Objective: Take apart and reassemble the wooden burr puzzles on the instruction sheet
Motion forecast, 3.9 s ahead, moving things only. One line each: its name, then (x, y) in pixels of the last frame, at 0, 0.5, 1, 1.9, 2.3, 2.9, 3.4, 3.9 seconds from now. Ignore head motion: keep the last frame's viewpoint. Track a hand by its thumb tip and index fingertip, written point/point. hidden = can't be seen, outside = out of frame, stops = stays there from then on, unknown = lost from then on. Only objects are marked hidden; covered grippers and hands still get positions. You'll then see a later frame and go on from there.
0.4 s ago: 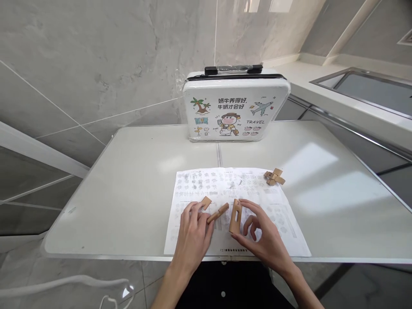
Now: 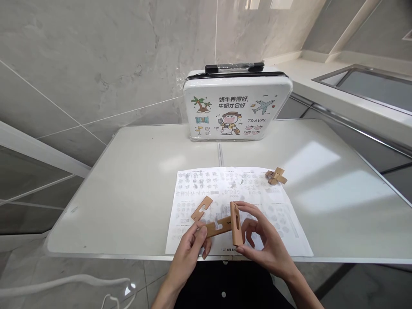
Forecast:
wooden puzzle piece with closed oval slot: (236, 224) (230, 228) (228, 232) (215, 249) (213, 251) (206, 255) (185, 237) (189, 235)
notched wooden puzzle piece with dark mark: (218, 227) (214, 230) (213, 236) (219, 244) (219, 246) (212, 250) (191, 231) (194, 230)
flat wooden puzzle piece with side notch: (202, 208) (202, 208) (202, 208) (202, 208) (202, 208) (202, 208) (201, 211) (227, 202)
left hand: (207, 227)/(210, 239) (204, 228)/(206, 241) (202, 235)/(210, 245) (209, 243)/(216, 253) (210, 244)/(214, 255) (203, 247)/(207, 260) (180, 239)/(186, 247) (185, 238)/(191, 243)
right hand: (236, 244)/(238, 208) (235, 256)/(229, 211) (232, 261)/(227, 211) (220, 283)/(212, 223) (218, 288)/(210, 223) (212, 291)/(204, 227) (202, 222)/(205, 199) (225, 210)/(231, 191)

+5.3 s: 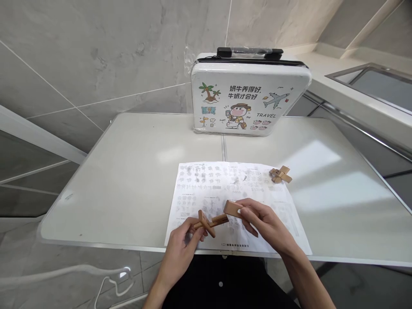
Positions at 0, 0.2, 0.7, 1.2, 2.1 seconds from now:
wooden puzzle piece with closed oval slot: (206, 224) (212, 232) (220, 252) hidden hidden
notched wooden puzzle piece with dark mark: (213, 222) (220, 232) (230, 243) (234, 250) (225, 241)
flat wooden puzzle piece with side notch: (239, 214) (231, 211) (217, 231) (220, 238) (214, 240)
left hand: (203, 226)/(207, 229) (209, 230)/(213, 237) (210, 237)/(218, 239) (211, 239)/(221, 241) (207, 232)/(206, 236)
right hand: (239, 207)/(235, 212) (234, 206)/(235, 215) (213, 224)/(217, 229) (211, 236)/(215, 235) (212, 228)/(212, 228)

